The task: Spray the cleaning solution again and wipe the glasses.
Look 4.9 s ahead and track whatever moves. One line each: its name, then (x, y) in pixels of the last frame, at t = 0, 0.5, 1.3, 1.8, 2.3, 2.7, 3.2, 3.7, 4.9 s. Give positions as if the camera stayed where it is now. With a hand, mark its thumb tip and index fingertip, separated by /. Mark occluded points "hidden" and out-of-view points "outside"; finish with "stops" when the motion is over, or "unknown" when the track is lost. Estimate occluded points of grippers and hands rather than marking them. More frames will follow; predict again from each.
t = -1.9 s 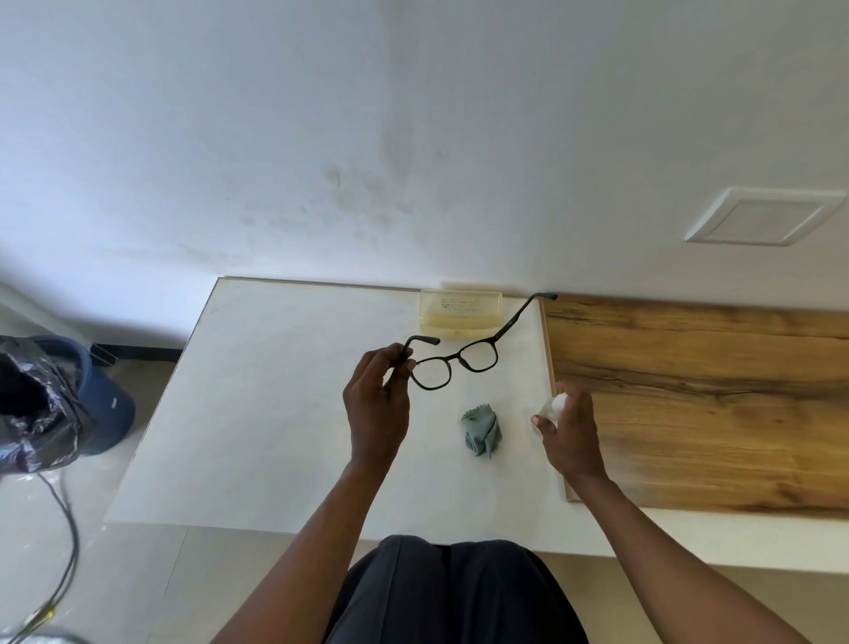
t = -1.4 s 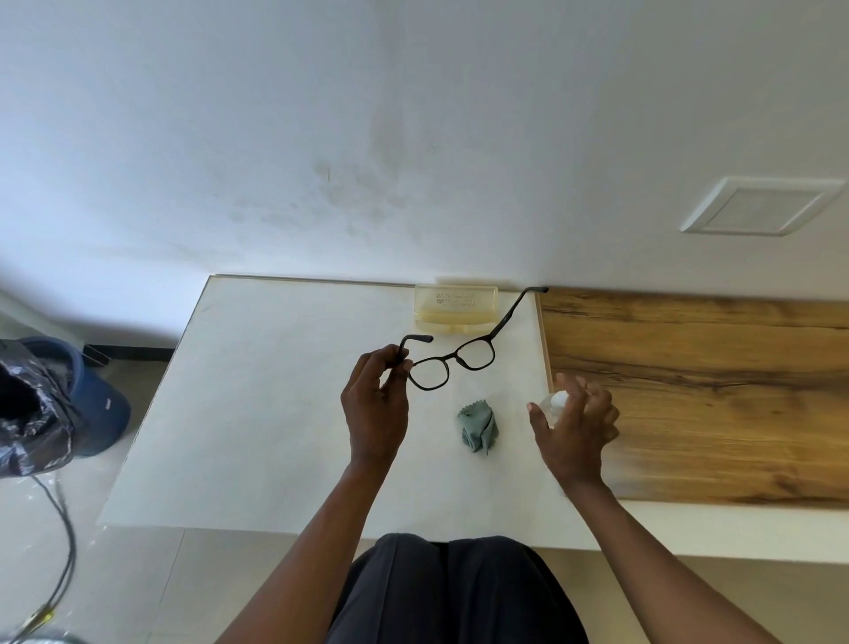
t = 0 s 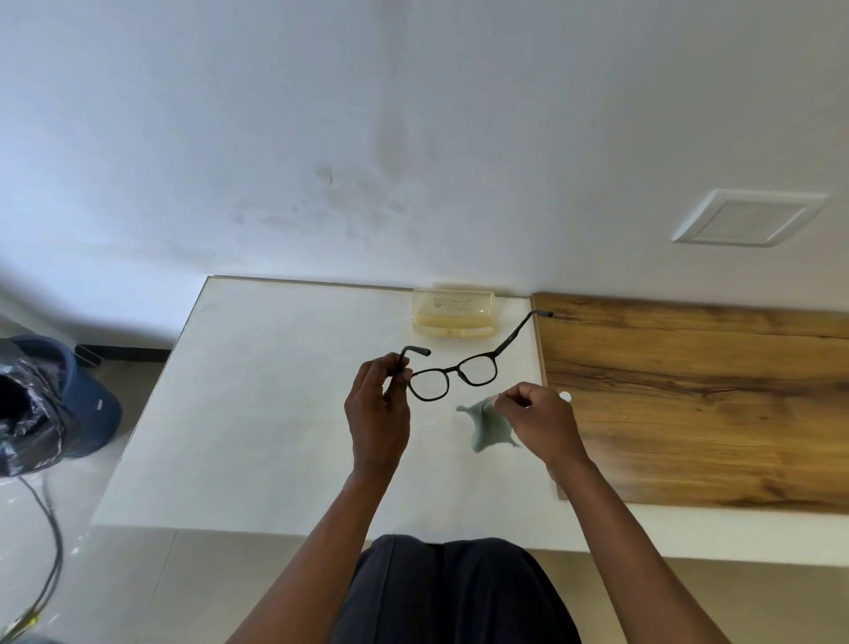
black-framed glasses: (454, 370) (457, 374) (468, 362) (465, 354) (472, 363) (471, 364) (476, 363) (472, 369) (478, 356)
green cleaning cloth: (488, 422) (459, 405) (441, 383) (453, 371) (442, 380) (453, 374) (446, 381) (456, 392) (471, 368)
left hand: (401, 371)/(402, 359) (405, 370)/(406, 360) (405, 368)/(413, 361) (403, 367)/(411, 361) (404, 365)/(411, 358) (403, 364)/(412, 359) (407, 364)/(416, 356) (403, 363)/(413, 356) (415, 360)/(421, 352)
right hand: (494, 398)/(493, 408) (447, 368)/(451, 381) (441, 400)/(429, 376) (446, 392)/(457, 368) (447, 400)/(442, 383) (444, 397)/(462, 373) (449, 404)/(438, 379) (446, 400)/(467, 384) (448, 391)/(464, 364)

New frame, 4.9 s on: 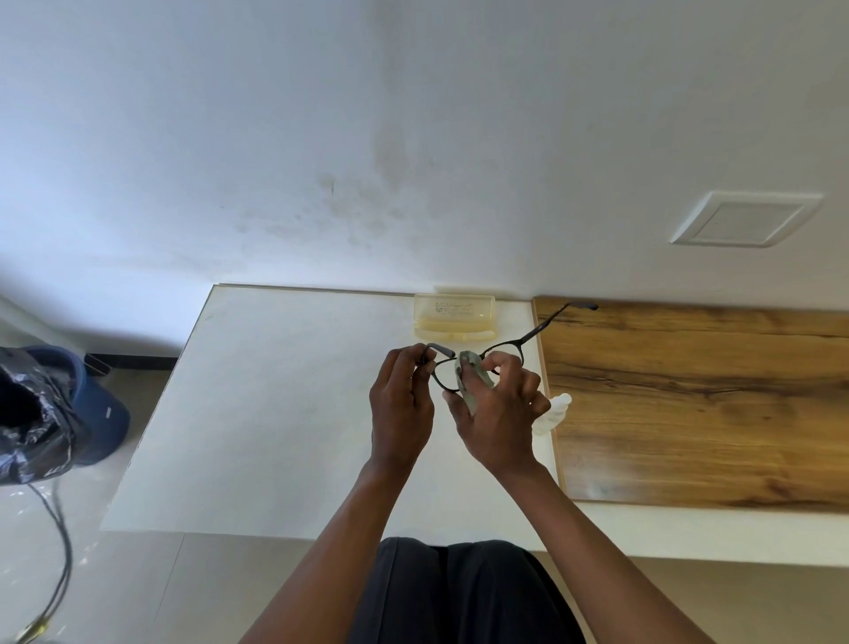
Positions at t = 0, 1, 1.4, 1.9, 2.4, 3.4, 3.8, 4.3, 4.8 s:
black-framed glasses: (478, 359) (478, 363) (475, 364) (474, 367) (471, 365) (464, 372) stops
green cleaning cloth: (471, 370) (462, 376) (460, 384) (461, 379) (457, 405) (490, 382) (483, 408) (483, 401) (487, 377)
right hand: (449, 394)/(465, 367) (449, 401)/(451, 377) (454, 405)/(459, 391) (449, 405)/(452, 382) (451, 406)/(466, 386) (506, 364)/(512, 372) (503, 391)/(503, 382) (499, 386)/(498, 381) (485, 392)/(489, 373)

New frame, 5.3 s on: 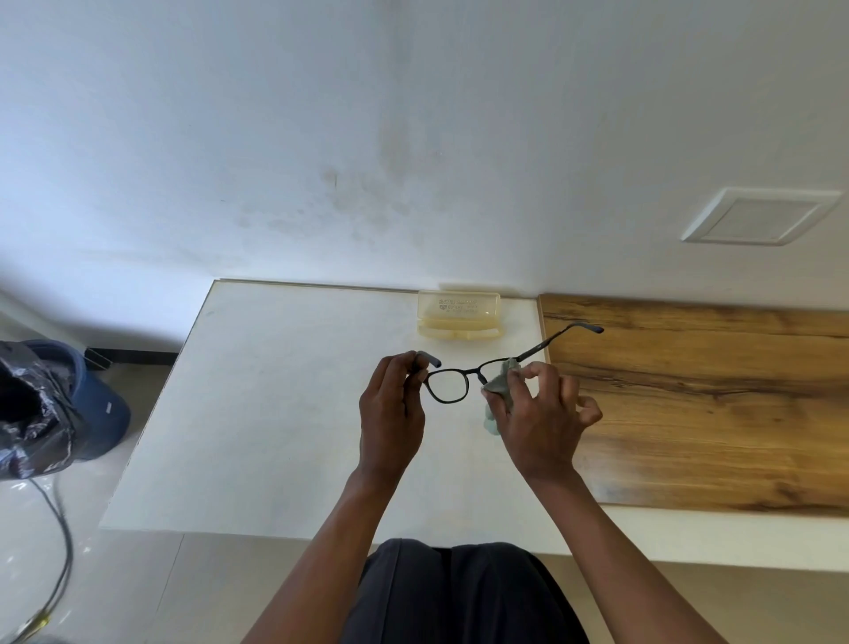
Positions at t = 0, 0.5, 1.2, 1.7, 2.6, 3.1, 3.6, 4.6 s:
black-framed glasses: (472, 372) (475, 367) (473, 365) (473, 365) (472, 366) (470, 366) (470, 371) (460, 384)
green cleaning cloth: (499, 390) (502, 375) (502, 367) (490, 396) (490, 394) (495, 372) (492, 399) (489, 403)
right hand: (496, 386)/(519, 375) (499, 390)/(499, 379) (492, 384)/(487, 363) (487, 381)/(512, 376) (487, 382)/(506, 378) (485, 383)/(485, 358) (493, 390)/(507, 379) (497, 403)/(496, 399)

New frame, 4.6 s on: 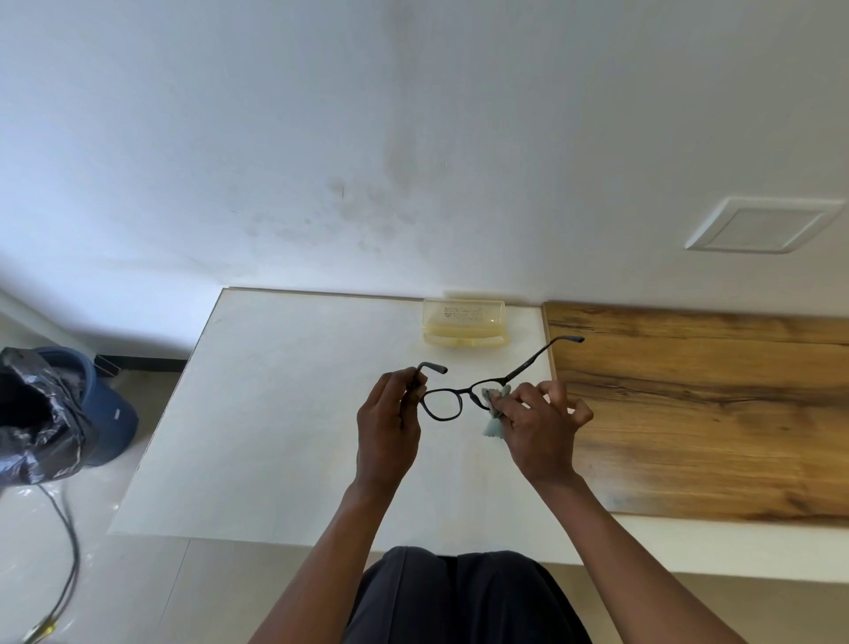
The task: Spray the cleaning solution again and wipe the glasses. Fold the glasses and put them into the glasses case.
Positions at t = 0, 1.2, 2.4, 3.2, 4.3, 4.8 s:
black-framed glasses: (466, 392) (444, 387) (469, 394) (466, 401) (470, 397) (472, 394)
green cleaning cloth: (495, 410) (478, 447) stops
left hand: (408, 387)/(414, 380) (388, 390)/(391, 379) (405, 389)/(410, 355) (403, 409)/(434, 385) (419, 393)/(423, 386) (429, 394)/(431, 385)
right hand: (503, 411)/(501, 407) (501, 402)/(501, 424) (527, 372)/(526, 359) (515, 380)/(512, 367) (532, 402)/(503, 381) (507, 393)/(495, 361)

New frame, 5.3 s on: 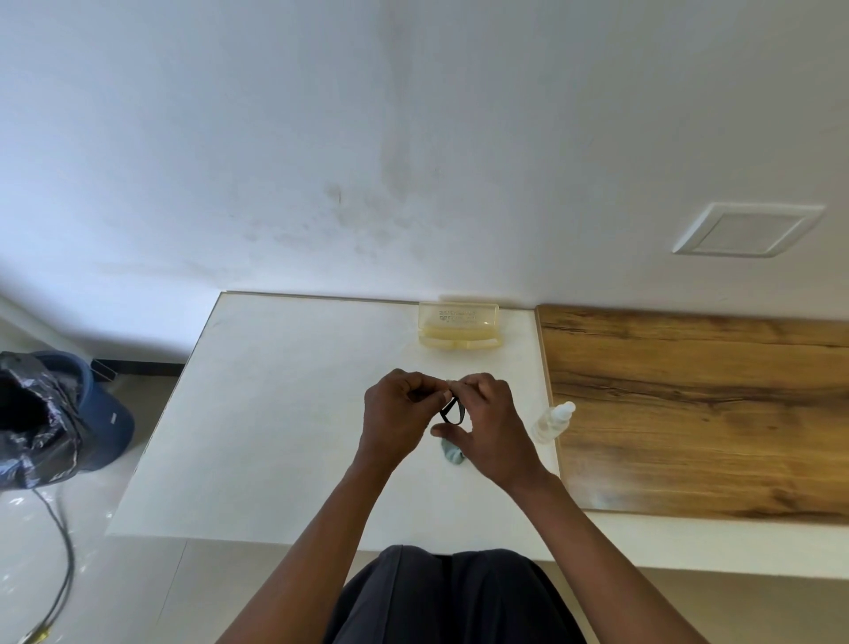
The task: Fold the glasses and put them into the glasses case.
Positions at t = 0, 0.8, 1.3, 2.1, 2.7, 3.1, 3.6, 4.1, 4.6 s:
black-framed glasses: (451, 402) (453, 382) (447, 394) (450, 403) (462, 327) (462, 322) (461, 338) stops
left hand: (445, 393)/(451, 389) (411, 393)/(416, 400) (401, 407)/(404, 398) (411, 413)/(408, 404) (426, 329)/(419, 321) (426, 322)/(420, 313) (425, 337)/(419, 329) stops
right hand: (432, 427)/(445, 384) (458, 390)/(464, 371) (481, 400)/(478, 384) (484, 404)/(486, 397) (493, 326)/(496, 322) (494, 322)/(498, 313) (491, 346)/(497, 331) (492, 346)/(494, 329) (492, 351)/(494, 338)

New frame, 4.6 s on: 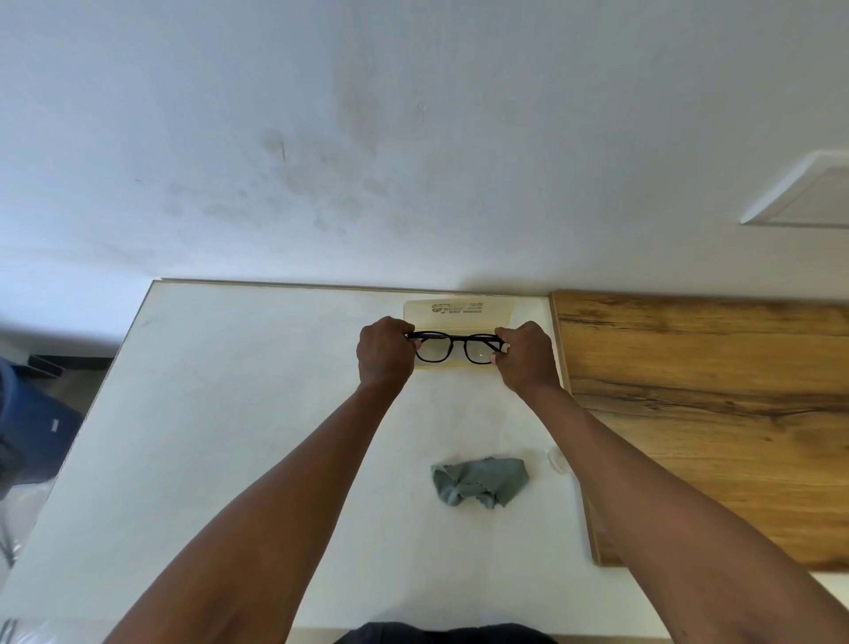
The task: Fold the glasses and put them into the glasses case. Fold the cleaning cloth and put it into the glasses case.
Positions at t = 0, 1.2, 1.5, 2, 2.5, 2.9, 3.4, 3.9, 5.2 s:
green cleaning cloth: (480, 481) (480, 481) (480, 481) (480, 481) (468, 480) (462, 477) (465, 474) (441, 435) (433, 443)
left hand: (414, 338)/(409, 329) (411, 337)/(409, 342) (407, 337)/(409, 342) (402, 334)/(408, 339) (447, 470)/(456, 457) (437, 454)/(441, 454) (457, 449)/(465, 427) (448, 404)/(449, 412) (438, 431)/(439, 393)
right hand: (497, 352)/(499, 335) (496, 342)/(501, 331) (498, 339)/(500, 326) (506, 341)/(508, 326) (473, 473)/(483, 473) (483, 483)/(488, 479) (472, 433)/(475, 413) (458, 440)/(460, 397) (434, 405)/(443, 404)

